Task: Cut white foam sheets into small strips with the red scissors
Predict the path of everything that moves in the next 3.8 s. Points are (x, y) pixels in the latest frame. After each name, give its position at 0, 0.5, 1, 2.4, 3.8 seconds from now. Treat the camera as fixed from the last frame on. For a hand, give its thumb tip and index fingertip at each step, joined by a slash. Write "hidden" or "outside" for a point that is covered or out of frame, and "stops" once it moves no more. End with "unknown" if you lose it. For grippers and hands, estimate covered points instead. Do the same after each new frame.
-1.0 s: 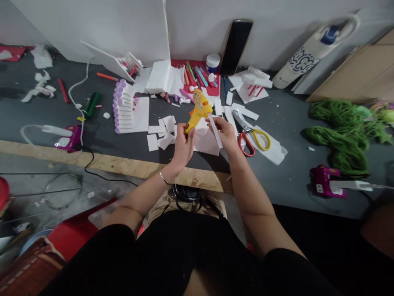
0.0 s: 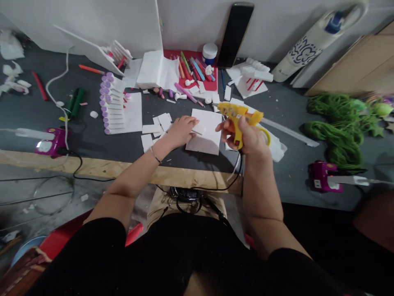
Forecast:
yellow hot glue gun: (237, 119) (231, 123) (231, 121) (232, 122) (228, 123)
small white foam strip: (199, 129) (204, 135) (201, 132) (204, 139) (204, 139)
square white foam sheet: (205, 134) (206, 130) (207, 139) (209, 144) (209, 144)
left hand: (192, 133)/(198, 123) (197, 140)/(199, 134) (198, 137)/(198, 129) (205, 137)/(204, 123) (225, 252)/(221, 243)
right hand: (241, 116)/(226, 128) (229, 118)/(222, 131) (231, 115)/(223, 129) (227, 117)/(223, 130) (224, 117)/(218, 130)

